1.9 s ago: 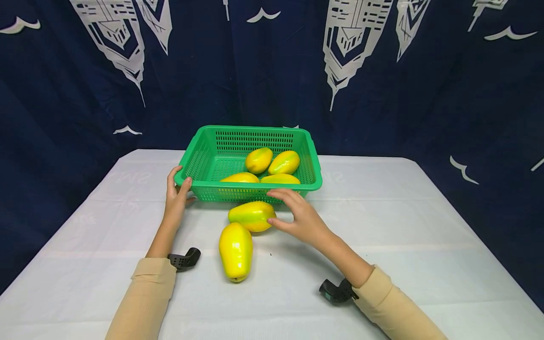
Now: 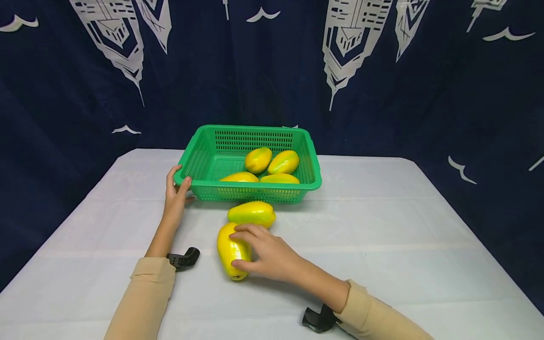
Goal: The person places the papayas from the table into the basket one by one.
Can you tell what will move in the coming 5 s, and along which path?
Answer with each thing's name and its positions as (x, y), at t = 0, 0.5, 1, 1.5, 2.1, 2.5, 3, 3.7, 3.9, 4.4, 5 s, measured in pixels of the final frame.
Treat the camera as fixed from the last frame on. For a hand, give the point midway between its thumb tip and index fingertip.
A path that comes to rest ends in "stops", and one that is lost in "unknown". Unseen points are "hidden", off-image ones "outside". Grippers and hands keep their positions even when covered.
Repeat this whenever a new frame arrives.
right hand: (237, 250) (233, 257) (232, 261) (234, 258) (237, 254) (237, 254) (236, 255) (235, 256) (235, 257) (235, 255) (238, 249)

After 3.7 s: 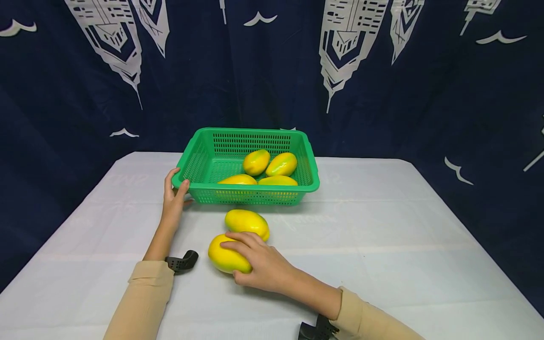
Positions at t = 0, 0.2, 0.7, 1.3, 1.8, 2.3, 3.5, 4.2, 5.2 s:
yellow papaya: (230, 254) (230, 254) (229, 253) (232, 248) (236, 240) (243, 230) (255, 212) (265, 203) (275, 195)
right hand: (234, 259) (233, 259) (233, 257) (236, 252) (240, 243) (248, 232) (261, 214) (271, 203) (281, 193)

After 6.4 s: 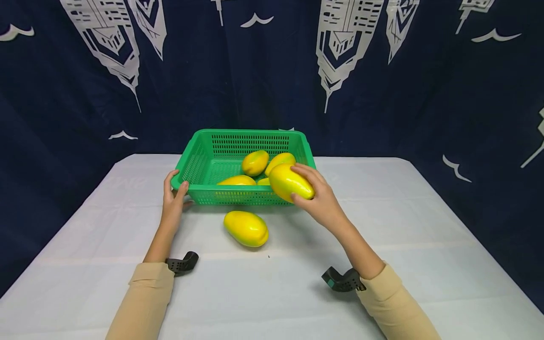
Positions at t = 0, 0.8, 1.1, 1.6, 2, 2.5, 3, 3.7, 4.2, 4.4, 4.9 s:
yellow papaya: (291, 184) (297, 172) (297, 168) (291, 166) (286, 163) (279, 165) (269, 166) (248, 168) stops
right hand: (298, 181) (303, 166) (303, 163) (298, 162) (293, 159) (285, 161) (276, 169) (281, 164) (283, 172) (281, 178) (276, 190)

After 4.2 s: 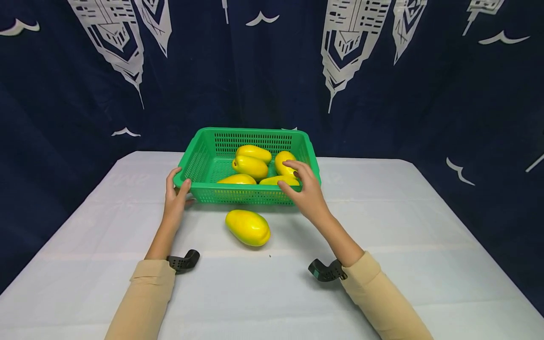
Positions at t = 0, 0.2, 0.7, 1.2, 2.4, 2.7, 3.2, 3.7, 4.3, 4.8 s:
right hand: (286, 172) (284, 178) (278, 190) (272, 195) (256, 217) (255, 219) (252, 225) (250, 230) stops

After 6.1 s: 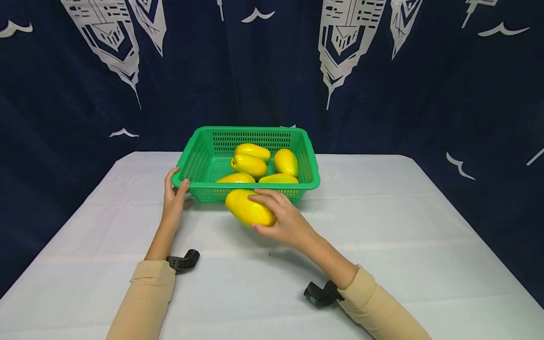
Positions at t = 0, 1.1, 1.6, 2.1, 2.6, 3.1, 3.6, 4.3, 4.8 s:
yellow papaya: (251, 209) (270, 187) (281, 179) (289, 173) (295, 170) (295, 163) (288, 162) (280, 168) (266, 171)
right hand: (257, 212) (277, 189) (289, 179) (297, 174) (302, 170) (302, 161) (294, 161) (290, 168) (296, 168)

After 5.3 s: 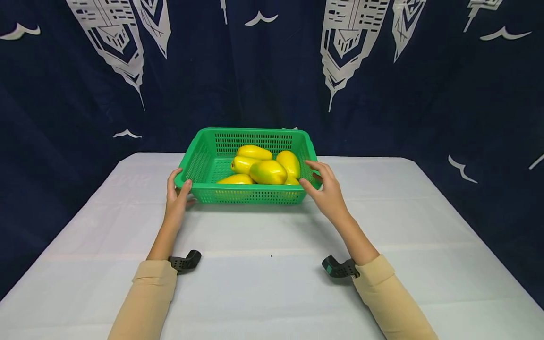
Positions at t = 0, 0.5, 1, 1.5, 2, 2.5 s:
right hand: (309, 170) (320, 169) (335, 170) (349, 170) (357, 172) (358, 174)

